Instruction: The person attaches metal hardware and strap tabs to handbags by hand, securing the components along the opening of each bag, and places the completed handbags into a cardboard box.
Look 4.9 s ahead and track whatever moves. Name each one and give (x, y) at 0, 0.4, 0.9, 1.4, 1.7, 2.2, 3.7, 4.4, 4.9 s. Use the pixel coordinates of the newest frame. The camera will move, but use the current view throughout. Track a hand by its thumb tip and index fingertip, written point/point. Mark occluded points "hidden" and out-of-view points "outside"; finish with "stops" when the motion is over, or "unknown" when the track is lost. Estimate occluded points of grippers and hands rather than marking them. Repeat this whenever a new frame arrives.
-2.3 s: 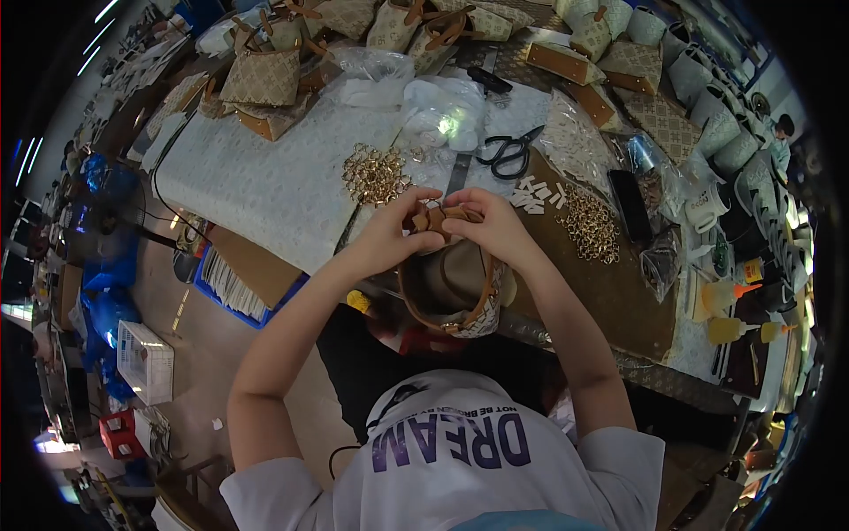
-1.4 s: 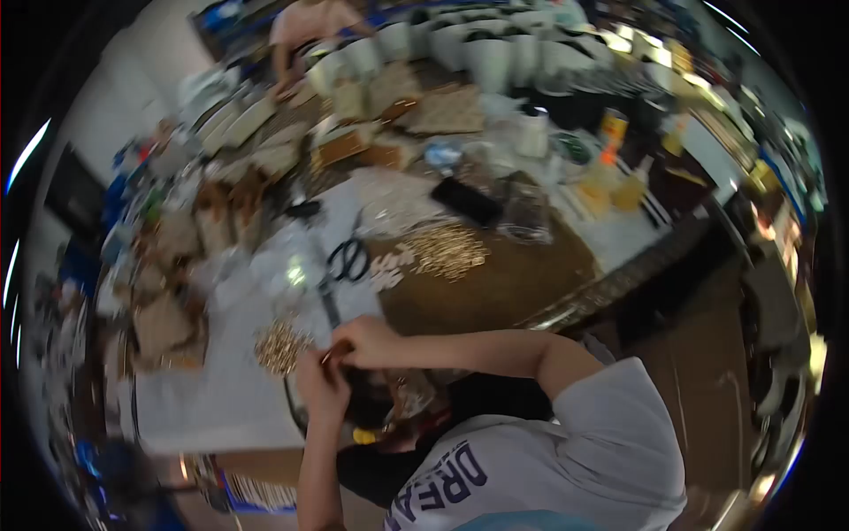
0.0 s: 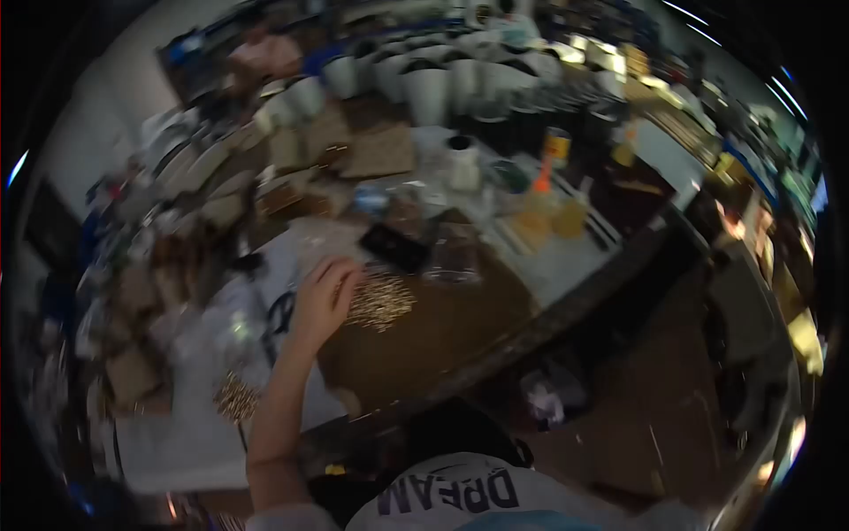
beige patterned handbag with brown trim: (170, 272) (170, 272) (169, 279) (285, 381) (301, 382) (298, 396) (308, 419) (314, 431) (321, 435)
gold metal D-ring: hidden hidden hidden hidden hidden (209, 396) (236, 393) (241, 410) (243, 410)
left hand: (355, 279)/(355, 271) (210, 256)/(210, 249) (154, 290)/(144, 277) (205, 383)/(200, 355) (219, 389)/(216, 383) (217, 398)/(214, 392) (234, 395)/(236, 380) (227, 409)/(238, 396) (248, 417)/(246, 410)
right hand: (780, 364)/(779, 360) (760, 305)/(760, 301) (637, 198)/(629, 189) (239, 335)/(230, 301) (246, 370)/(214, 347) (219, 379)/(215, 372) (250, 379)/(257, 380) (251, 397)/(259, 396) (251, 401)/(260, 401)

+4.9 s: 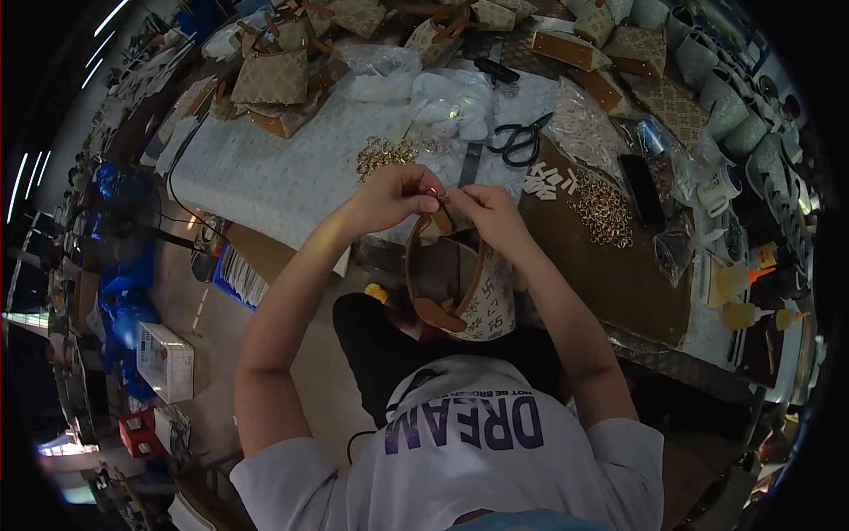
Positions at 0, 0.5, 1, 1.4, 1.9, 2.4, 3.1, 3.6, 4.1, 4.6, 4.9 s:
beige patterned handbag with brown trim: (459, 276) (460, 277) (459, 278) (458, 275) (459, 282) (463, 289) (497, 269) (479, 272) (478, 271) (479, 254) (479, 250)
gold metal D-ring: (434, 195) (429, 193) (442, 190) (446, 189) (450, 196) (453, 205) (545, 288) (482, 307) (486, 309) (496, 296) (496, 290)
left hand: (434, 206)/(438, 198) (436, 206)/(437, 183) (441, 217)/(444, 211) (446, 216)/(447, 215) (453, 213)/(439, 219) (455, 220)/(450, 208) (460, 210)/(470, 190) (462, 214)/(452, 200) (451, 206)/(452, 198) (449, 185)/(450, 186) (440, 181)/(448, 187)
right hand: (451, 194)/(450, 200) (442, 213)/(444, 210) (455, 207)/(457, 210) (458, 208)/(460, 208) (458, 215)/(465, 211) (458, 236)/(460, 218) (500, 209)/(491, 171) (479, 215)/(486, 192) (483, 195)/(486, 193) (484, 171)/(478, 168) (485, 179)/(469, 163)

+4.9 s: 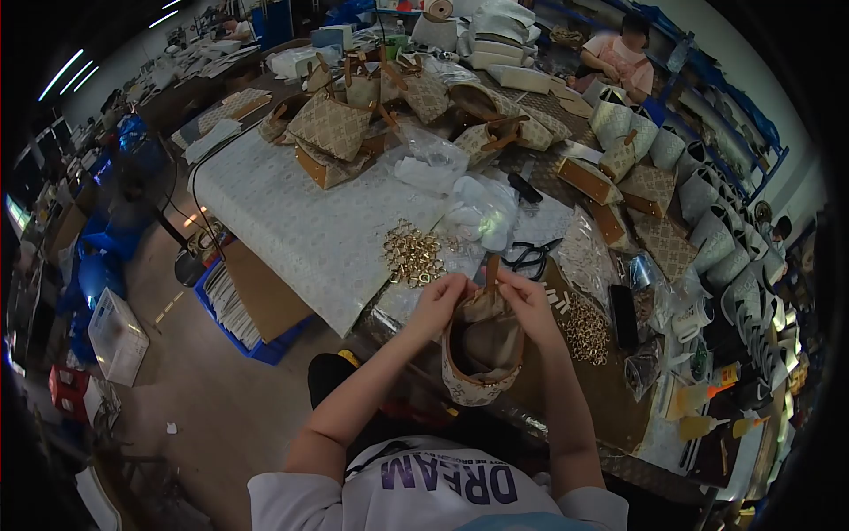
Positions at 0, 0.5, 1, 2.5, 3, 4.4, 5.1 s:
gold metal D-ring: (488, 384) (480, 385) (473, 387) (454, 388) (460, 388) (456, 389) (460, 395)
gold metal D-ring: hidden (417, 238) (499, 268) (484, 289) (496, 289) (488, 288) (479, 285)
left hand: (466, 282)/(470, 289) (423, 246)/(419, 246) (494, 267)/(504, 261) (473, 280)/(479, 283) (491, 275)/(501, 279) (483, 292)/(487, 276) (481, 311)/(475, 290)
right hand: (501, 289)/(492, 272) (485, 281)/(491, 272) (489, 282)/(492, 269) (501, 298)/(502, 295) (503, 295)/(501, 293) (488, 302)/(488, 288) (485, 301)/(487, 297)

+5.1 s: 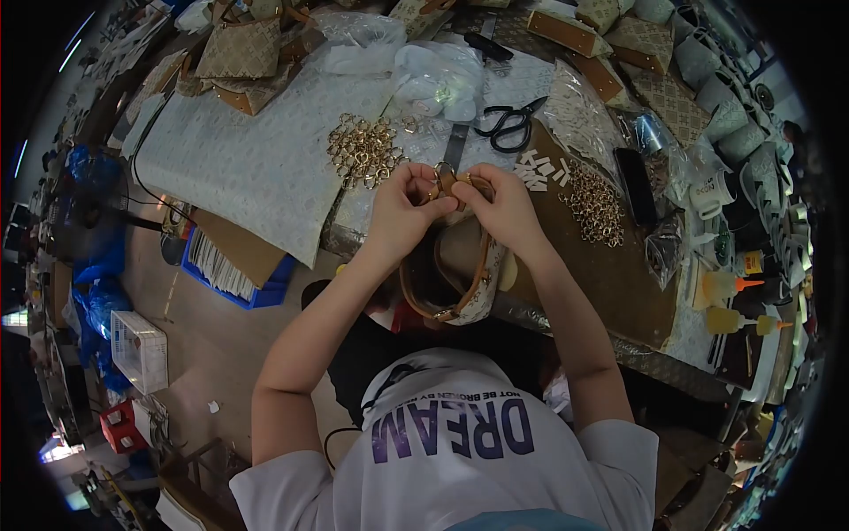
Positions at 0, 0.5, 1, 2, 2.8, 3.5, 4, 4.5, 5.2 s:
beige patterned handbag with brown trim: (454, 268) (452, 267) (489, 232) hidden hidden hidden hidden hidden hidden
tan lattice-patterned handbag with brown trim: (240, 50) (240, 50) (240, 50) hidden (479, 227) (467, 230) (442, 232) (445, 230) (437, 257)
gold metal D-ring: hidden hidden hidden hidden hidden (430, 106) (525, 127) (505, 157) (462, 180)
left hand: (452, 203)/(439, 178) (455, 199)/(445, 185) (372, 76)/(378, 78) unknown
right hand: (455, 188)/(459, 182) (453, 211)/(460, 192) (534, 239)/(529, 221) unknown

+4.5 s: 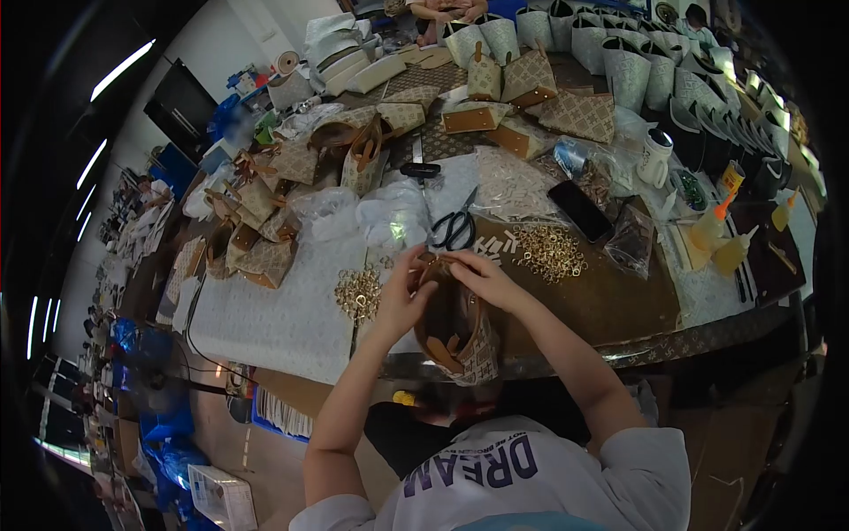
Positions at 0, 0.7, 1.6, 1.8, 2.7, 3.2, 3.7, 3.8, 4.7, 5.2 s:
tan lattice-patterned handbag with brown trim: (458, 329) (454, 354) (463, 361) (464, 360) (466, 359) (462, 359) (470, 325) (464, 334) (473, 331) (472, 330)
gold metal D-ring: (432, 264) (411, 293) (414, 295) (414, 294) (415, 290) hidden hidden hidden (464, 361) (462, 359)
left hand: (431, 284)/(418, 246) (403, 292)/(414, 285) (412, 303)/(413, 297) (414, 301)/(412, 296) (429, 305)/(419, 312) (429, 310)/(432, 292) (415, 300)/(421, 282) (417, 296)/(416, 280) (410, 291)/(408, 291) (396, 287)/(405, 286)
right hand: (450, 271)/(443, 261) (422, 284)/(430, 291) (424, 286)/(433, 295) (424, 290)/(431, 296) (431, 301)/(434, 297) (428, 310)/(423, 299) (443, 278)/(429, 252) (445, 289)/(429, 261) (434, 277)/(423, 273) (427, 277)/(407, 270)

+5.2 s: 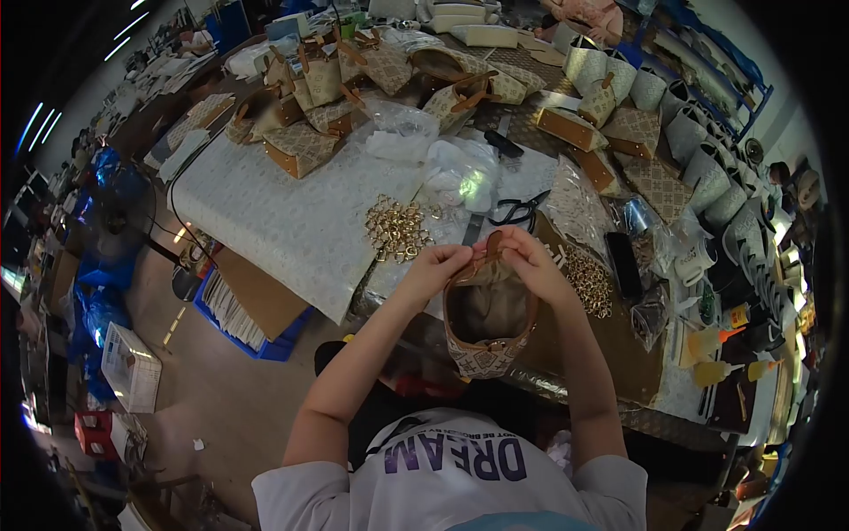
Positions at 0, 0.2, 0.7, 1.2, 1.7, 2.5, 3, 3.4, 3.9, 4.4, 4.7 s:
gold metal D-ring: (496, 348) (495, 345) (485, 354) (475, 351) (484, 356) (465, 351) (464, 350) (462, 349) (464, 356) (466, 358) (472, 354)
gold metal D-ring: hidden hidden (417, 206) (493, 228) (501, 247) (482, 259) (485, 254) (489, 252) (488, 256) (488, 255) (482, 246)
left hand: (463, 245)/(469, 248) (405, 222)/(407, 216) (413, 203)/(413, 200) (489, 232)/(490, 223) (497, 255)/(483, 243) (474, 247)/(477, 254) (478, 250)/(489, 248) (484, 247)/(495, 246) (481, 260)/(485, 254) (483, 257)/(484, 247) (484, 274)/(477, 267)
right hand: (503, 252)/(488, 235) (502, 249)/(493, 228) (484, 243)/(491, 231) (487, 245)/(492, 230) (495, 258)/(513, 227) (501, 260)/(501, 257) (502, 257)/(502, 257) (501, 254)/(500, 255) (496, 256)/(493, 255) (491, 261)/(490, 255) (491, 265)/(490, 255)

